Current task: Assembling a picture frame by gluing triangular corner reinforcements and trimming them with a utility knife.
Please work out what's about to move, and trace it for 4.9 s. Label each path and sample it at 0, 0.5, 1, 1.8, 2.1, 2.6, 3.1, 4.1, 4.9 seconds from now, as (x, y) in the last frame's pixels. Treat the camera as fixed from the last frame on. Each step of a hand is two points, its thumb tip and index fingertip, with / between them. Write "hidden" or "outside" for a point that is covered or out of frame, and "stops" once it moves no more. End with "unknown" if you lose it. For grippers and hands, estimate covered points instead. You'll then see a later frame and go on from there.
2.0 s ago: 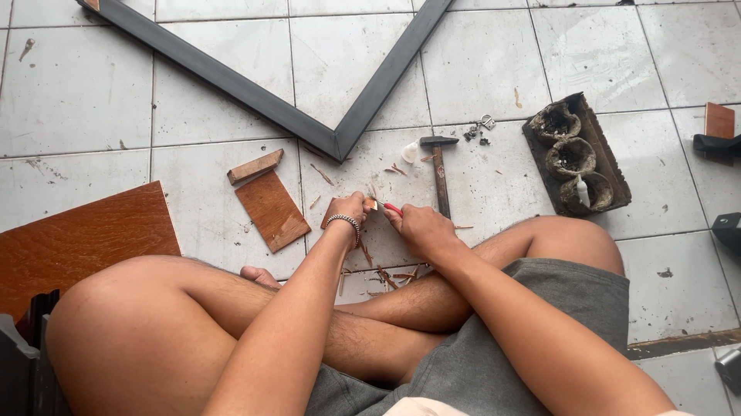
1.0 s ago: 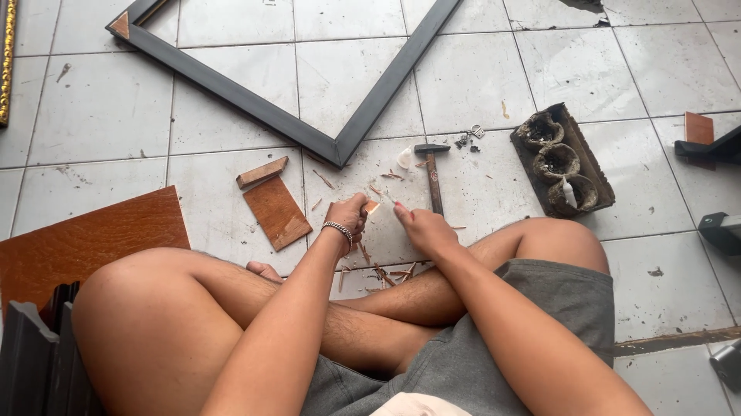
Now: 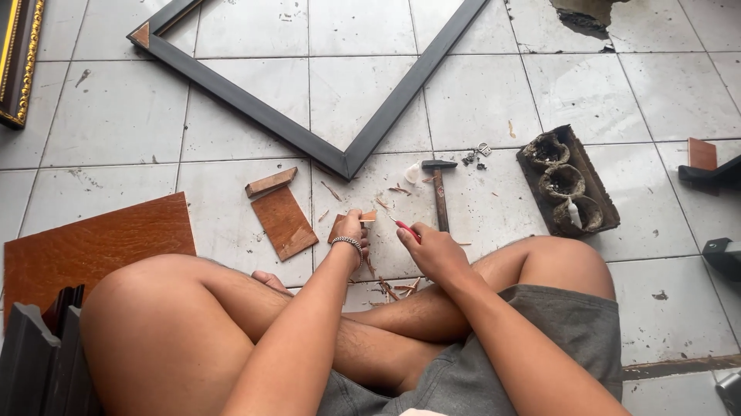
red utility knife: (402, 226) (396, 235) (395, 234) (395, 221) (395, 236) (397, 230) (395, 231) (398, 230) (387, 249)
triangular wooden corner piece: (367, 217) (374, 217) (373, 217) (374, 223) (375, 224) (375, 226) (374, 226) (375, 223) (396, 205)
left hand: (357, 210)/(360, 223) (364, 213)/(369, 226) (363, 214)/(368, 224) (367, 221)/(374, 229) (365, 221)/(373, 231) (367, 222)/(373, 232) (366, 224)/(372, 232) (366, 220)/(370, 229) (358, 183)/(351, 175)
right hand: (402, 231)/(409, 237) (395, 239)/(405, 242) (396, 240)/(406, 245) (395, 223)/(409, 235) (395, 241)/(410, 254) (394, 231)/(409, 244) (395, 234)/(409, 245) (397, 233)/(411, 244) (403, 204)/(400, 219)

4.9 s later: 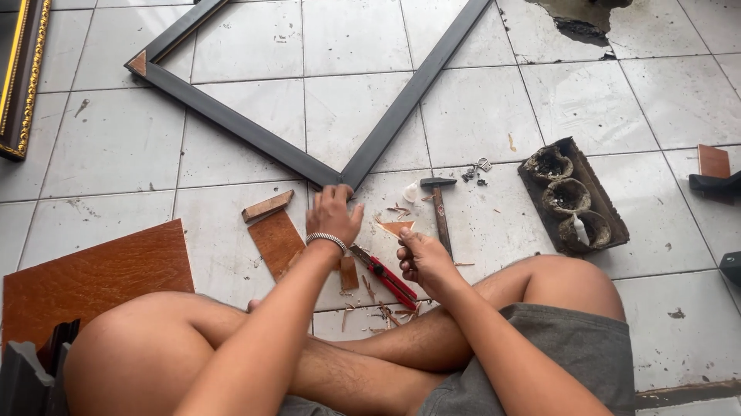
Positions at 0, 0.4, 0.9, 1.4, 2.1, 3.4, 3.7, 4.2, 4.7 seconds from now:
triangular wooden corner piece: (397, 229) (397, 220) (382, 215) (376, 207) (377, 215) (351, 205) stops
picture frame with dark grey back and gold-trimmed front: (237, 125) (241, 133) (250, 153) (250, 150) (245, 156) stops
small white glue bottle: (411, 193) (411, 193) (411, 193) (411, 193) (421, 190) (388, 221) (387, 220) (389, 227) (391, 217)
left hand: (358, 205)/(350, 197) (369, 229)/(355, 189) (330, 240)/(331, 240) (375, 217)/(358, 206) (360, 264)/(370, 199) (361, 259)/(349, 215) (361, 260)/(349, 215) (360, 258)/(348, 214) (352, 226)/(344, 208)
right hand: (404, 228)/(402, 243) (404, 224)/(406, 227) (390, 225)/(392, 225) (383, 216)/(390, 232) (418, 194)/(427, 190) (381, 220)/(389, 222) (380, 218)/(389, 223) (381, 229)/(390, 234) (384, 218)/(394, 225)

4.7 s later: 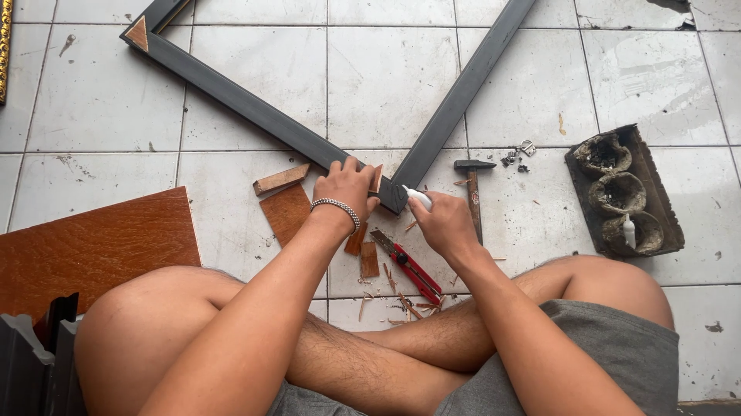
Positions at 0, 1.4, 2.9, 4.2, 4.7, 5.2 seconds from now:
triangular wooden corner piece: (376, 178) (371, 182) (359, 171) (399, 191) stops
small white glue bottle: (419, 199) (408, 210) (392, 211) (458, 190) stops
left hand: (372, 202)/(365, 181) (363, 198)/(360, 171) (359, 185)/(346, 157) (390, 208)/(391, 166) (362, 178)/(357, 150) (375, 193)/(341, 157)
right hand: (412, 199)/(419, 206) (401, 207)/(407, 219) (385, 211)/(392, 227) (455, 198)/(459, 184) (444, 219)/(443, 204) (390, 239)/(391, 198)

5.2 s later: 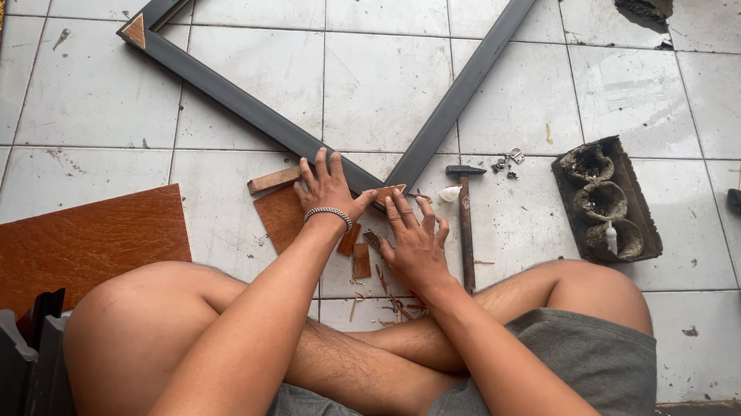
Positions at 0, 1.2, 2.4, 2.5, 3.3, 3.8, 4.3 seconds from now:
left hand: (372, 195)/(339, 159) (376, 196)/(339, 150) (357, 189)/(332, 141) (360, 193)/(330, 143) (383, 203)/(379, 179) (379, 239)/(388, 198) (375, 237)/(383, 196)
right hand: (385, 241)/(388, 200) (409, 232)/(386, 195) (415, 217)/(392, 200) (417, 218)/(393, 201) (418, 216)/(399, 201) (414, 219)/(395, 207) (414, 226)/(397, 204)

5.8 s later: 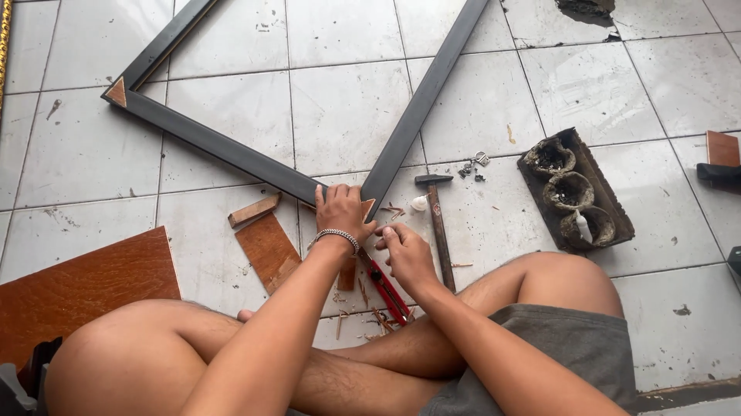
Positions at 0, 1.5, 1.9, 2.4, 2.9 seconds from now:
triangular wooden corner piece: (367, 208) (554, 127) (540, 143) (531, 152) (548, 128)
picture frame with dark grey back and gold-trimmed front: (237, 154) (287, 157) (272, 150) (296, 158) (306, 145)
left hand: (376, 222)/(355, 191) (242, 151)/(259, 163) (213, 144)/(228, 156) (307, 157)/(247, 114) (334, 149)/(329, 137)
right hand: (388, 230)/(376, 233) (368, 148)/(373, 154) (519, 138)/(530, 150) (551, 149)/(528, 160) (549, 140)/(522, 142)

